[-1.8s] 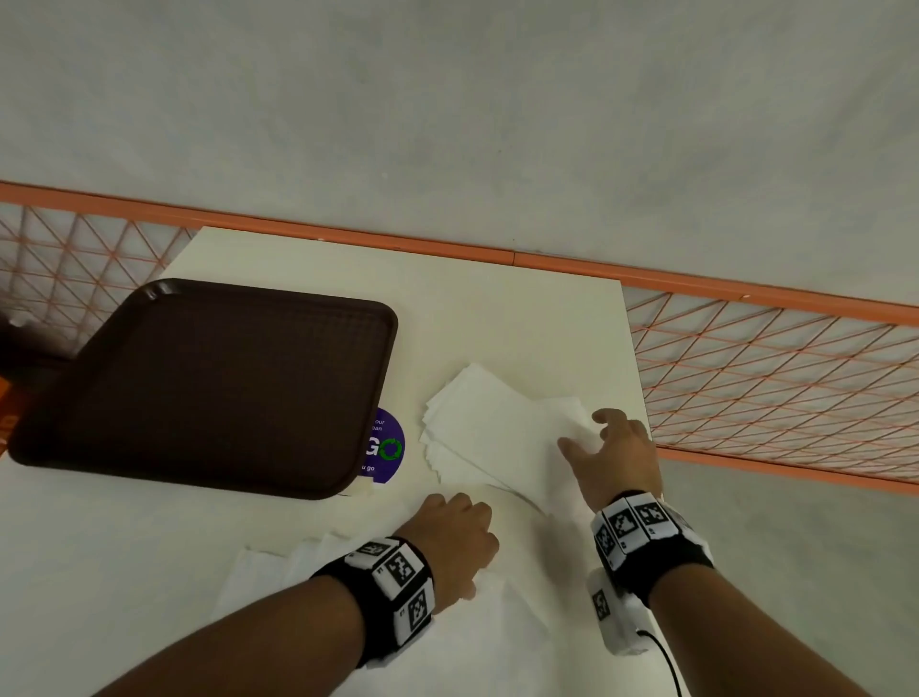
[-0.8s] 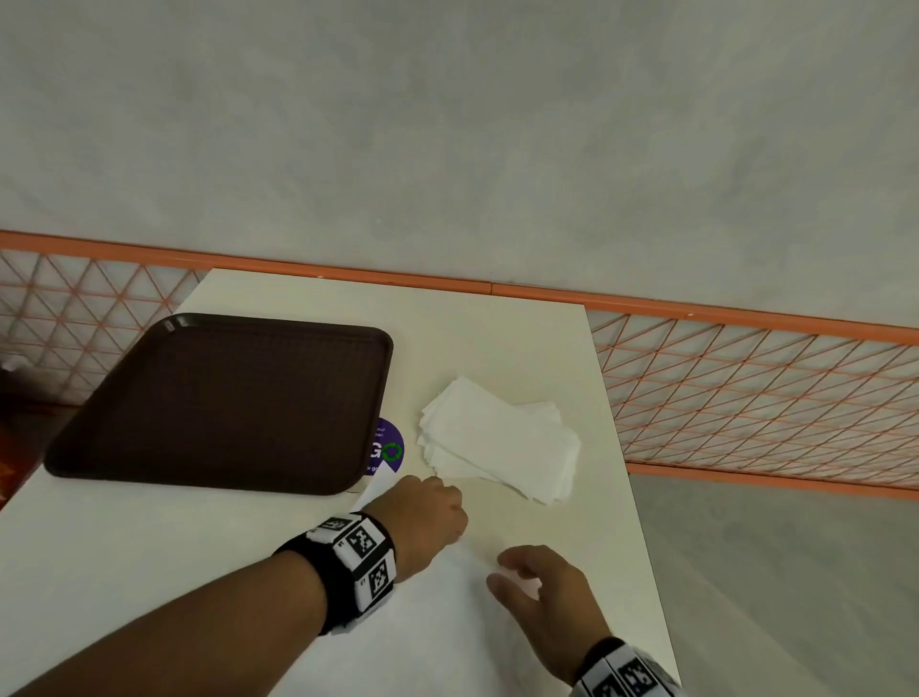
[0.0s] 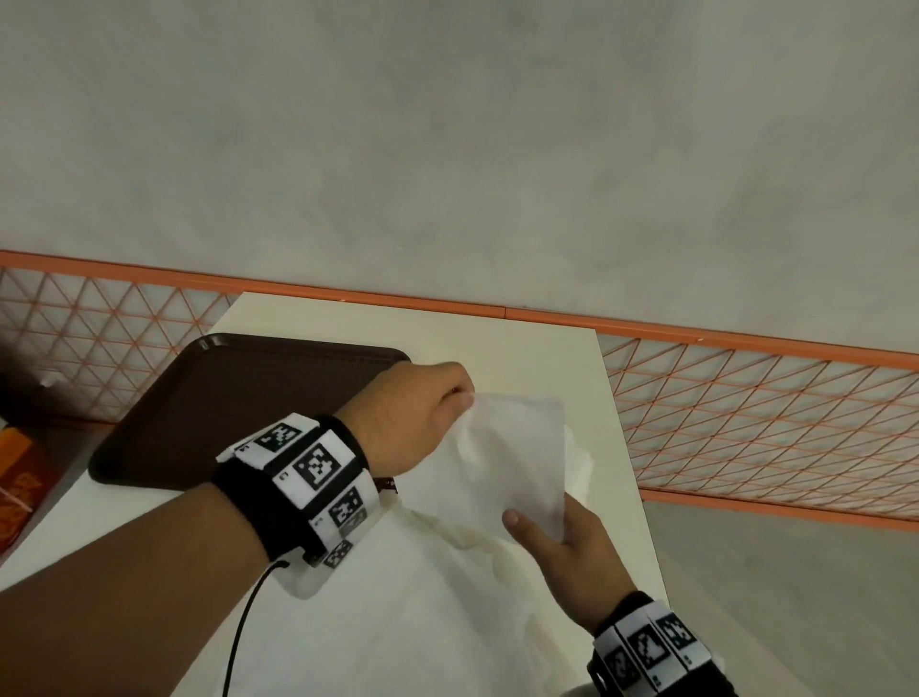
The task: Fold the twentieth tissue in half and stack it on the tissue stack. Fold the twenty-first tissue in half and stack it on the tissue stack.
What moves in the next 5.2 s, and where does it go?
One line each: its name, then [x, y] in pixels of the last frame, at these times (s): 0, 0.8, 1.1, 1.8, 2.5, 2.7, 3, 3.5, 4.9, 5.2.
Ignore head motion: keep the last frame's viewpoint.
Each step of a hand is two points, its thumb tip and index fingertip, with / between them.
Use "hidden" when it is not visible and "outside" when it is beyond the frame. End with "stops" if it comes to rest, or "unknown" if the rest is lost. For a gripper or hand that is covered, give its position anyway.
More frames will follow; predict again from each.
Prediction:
white paper tissue: [488, 467] [440, 494] [438, 515] [442, 514] [400, 532] [382, 534] [360, 535] [405, 537] [504, 420] [486, 432]
white paper tissue: [402, 611] [402, 611] [402, 611] [402, 611] [402, 611] [402, 611] [402, 611] [402, 611] [402, 611] [438, 591]
left hand: [471, 391]/[468, 408] [377, 488]/[375, 430] [377, 495]/[381, 469] [379, 492]/[385, 479] [372, 472]/[385, 469] [377, 474]/[390, 475] [383, 478]/[392, 478] [399, 478]/[391, 486] [454, 560]/[452, 547] [451, 528]/[443, 525]
right hand: [509, 512]/[507, 491] [517, 465]/[539, 437] [504, 517]/[507, 490] [526, 507]/[524, 494] [490, 528]/[498, 499] [459, 518]/[461, 517] [428, 517]/[440, 524] [479, 508]/[490, 524] [542, 453]/[566, 434] [541, 470]/[551, 476]

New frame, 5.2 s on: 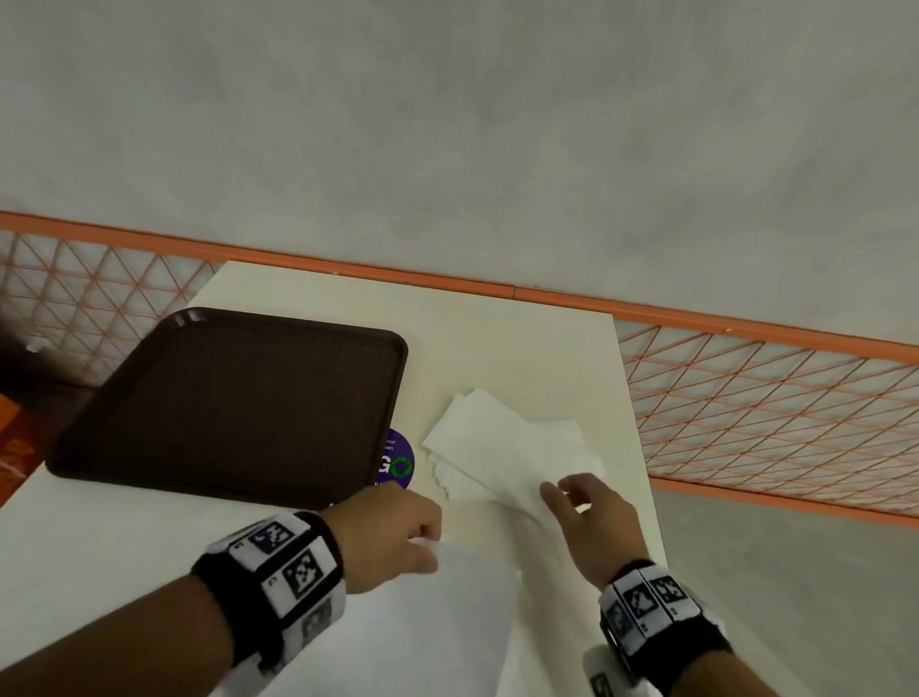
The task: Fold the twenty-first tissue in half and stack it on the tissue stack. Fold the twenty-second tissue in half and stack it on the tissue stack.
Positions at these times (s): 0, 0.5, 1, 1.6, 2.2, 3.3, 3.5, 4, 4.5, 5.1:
white paper tissue: [424, 625] [437, 532] [435, 564] [410, 583] [400, 591] [521, 446] [508, 445] [504, 444] [477, 496] [477, 496]
white paper tissue: hidden [416, 642] [416, 642] [416, 642] [416, 642] [416, 642] [416, 642] [416, 642] [407, 637] [449, 564]
left hand: [441, 557]/[432, 551] [354, 462]/[362, 445] [360, 536]/[367, 488] [376, 503]/[375, 497] [428, 535]/[432, 526] [431, 539]/[428, 538] [444, 576]/[447, 540] [438, 583]/[441, 559] [434, 568]/[437, 562] [333, 474]/[336, 492]
right hand: [547, 484]/[558, 489] [546, 507]/[511, 494] [520, 524]/[528, 487] [513, 546]/[531, 495] [415, 559]/[418, 522] [586, 429]/[590, 450] [561, 429]/[567, 438] [548, 457]/[568, 443] [503, 558]/[478, 572] [491, 548]/[473, 552]

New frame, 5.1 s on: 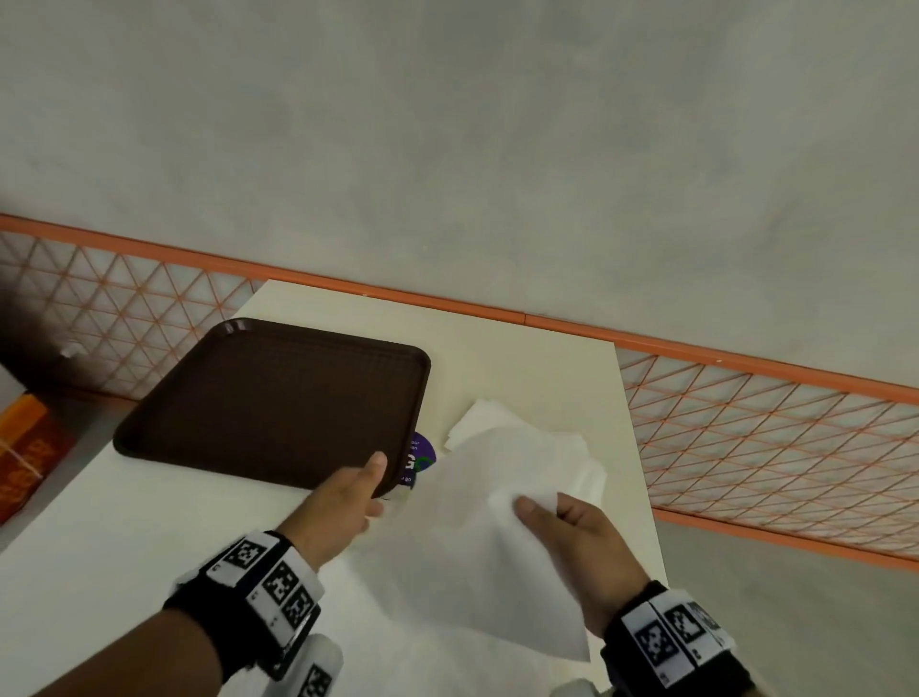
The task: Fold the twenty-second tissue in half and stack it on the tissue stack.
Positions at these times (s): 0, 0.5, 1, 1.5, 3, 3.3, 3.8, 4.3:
white paper tissue: [474, 539] [483, 526] [474, 510] [486, 502] [485, 526] [490, 531] [492, 526] [519, 536]
left hand: [384, 451]/[379, 472] [416, 489]/[418, 463] [402, 492]/[406, 454] [413, 483]/[414, 468] [479, 493]/[470, 494] [485, 499]/[476, 494] [465, 490]/[454, 495] [452, 480]/[449, 489]
right hand: [519, 507]/[502, 515] [554, 484]/[555, 468] [554, 511]/[552, 491] [565, 506]/[565, 490] [496, 527]/[511, 518] [505, 525]/[530, 523] [516, 501]/[508, 505] [584, 538]/[579, 540]

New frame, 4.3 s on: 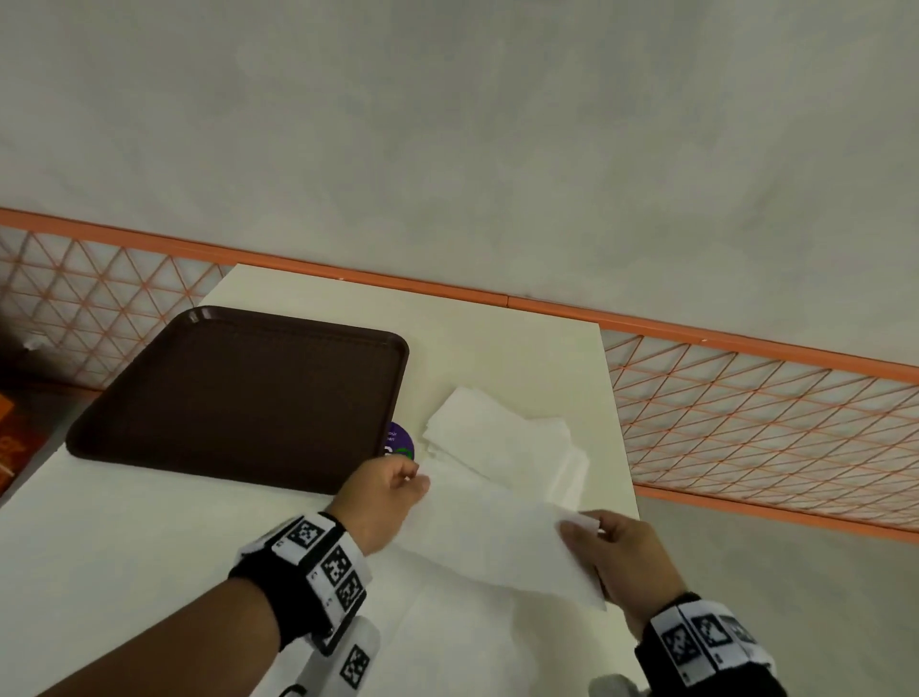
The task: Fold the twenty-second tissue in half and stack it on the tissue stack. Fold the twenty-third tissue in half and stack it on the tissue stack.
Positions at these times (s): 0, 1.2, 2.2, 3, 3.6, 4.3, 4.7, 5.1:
white paper tissue: [495, 532] [506, 445] stops
white paper tissue: [431, 632] [431, 632] [432, 642] [445, 559] [437, 554] [425, 561] [410, 559] [397, 551]
left hand: [427, 475]/[424, 484] [456, 562]/[447, 542] [446, 551]/[450, 545] [435, 444]/[439, 438] [365, 489]/[376, 465] [369, 505]/[373, 499] [382, 478]/[381, 481] [412, 479]/[405, 490]
right hand: [564, 530]/[559, 532] [565, 474]/[589, 486] [525, 611]/[544, 624] [581, 560]/[511, 568] [511, 554]/[521, 497] [522, 523]/[520, 510] [556, 527]/[559, 540] [451, 519]/[444, 525]

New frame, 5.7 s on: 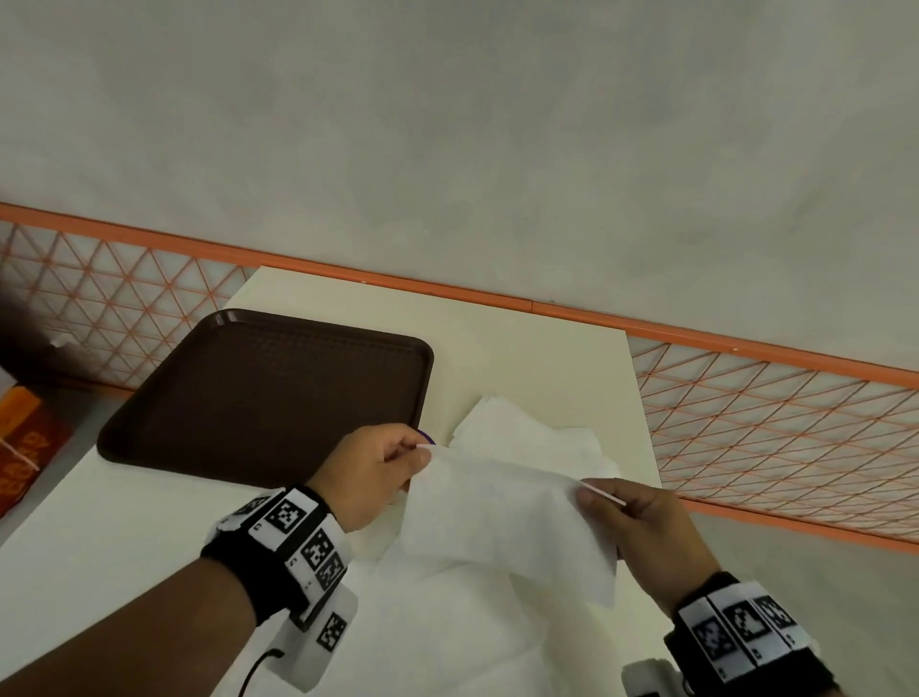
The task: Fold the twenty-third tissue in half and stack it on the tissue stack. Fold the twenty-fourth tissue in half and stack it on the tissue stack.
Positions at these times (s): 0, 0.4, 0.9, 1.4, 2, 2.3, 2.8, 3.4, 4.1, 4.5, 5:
white paper tissue: [510, 520] [538, 446] [537, 437] [549, 445] stops
white paper tissue: [438, 625] [438, 625] [438, 625] [461, 611] [501, 528] [494, 526] [485, 513] [490, 557] [550, 560] [540, 478] [555, 435]
left hand: [426, 452]/[434, 457] [463, 539]/[455, 518] [470, 573]/[467, 557] [491, 531]/[490, 507] [434, 502]/[416, 458] [427, 493]/[435, 455] [414, 466]/[420, 459] [468, 486]/[477, 486] [489, 515]/[494, 514] [455, 448]/[461, 458] [482, 580]/[482, 549]
right hand: [580, 494]/[564, 499] [582, 440]/[582, 454] [569, 461]/[601, 450] [511, 604]/[512, 607] [560, 518]/[551, 519] [566, 526]/[593, 470] [585, 529]/[592, 524] [515, 543]/[508, 544] [599, 510]/[598, 522] [593, 499]/[588, 508] [582, 438]/[587, 445]

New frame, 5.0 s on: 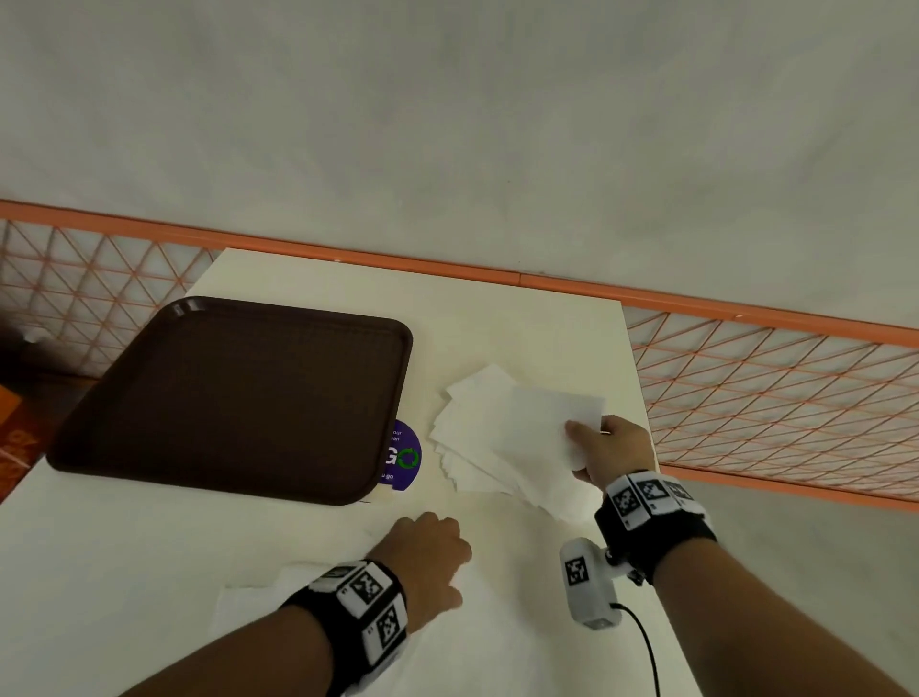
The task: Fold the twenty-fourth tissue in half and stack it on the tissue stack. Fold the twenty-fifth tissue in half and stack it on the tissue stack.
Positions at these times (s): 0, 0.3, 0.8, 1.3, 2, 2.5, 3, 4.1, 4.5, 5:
white paper tissue: [528, 435] [511, 431] [508, 476] stops
white paper tissue: [452, 639] [452, 639] [436, 645] [429, 609] [442, 585] [444, 566] [450, 553] [416, 555] [412, 541] [463, 572]
left hand: [462, 583]/[464, 547] [457, 590]/[457, 553] [444, 560]/[452, 541] [435, 513]/[425, 503] [370, 500]/[351, 430] [375, 497]/[391, 472] [388, 498]/[399, 473] [378, 458]/[392, 458] [365, 456]/[379, 454] [447, 497]/[449, 482]
right hand: [570, 424]/[576, 431] [544, 445]/[563, 449] [550, 471]/[605, 438] [510, 632]/[501, 590] [520, 560]/[554, 500] [538, 554]/[548, 517] [544, 526]/[552, 497] [524, 540]/[509, 562] [523, 531]/[519, 521] [525, 517]/[516, 539]

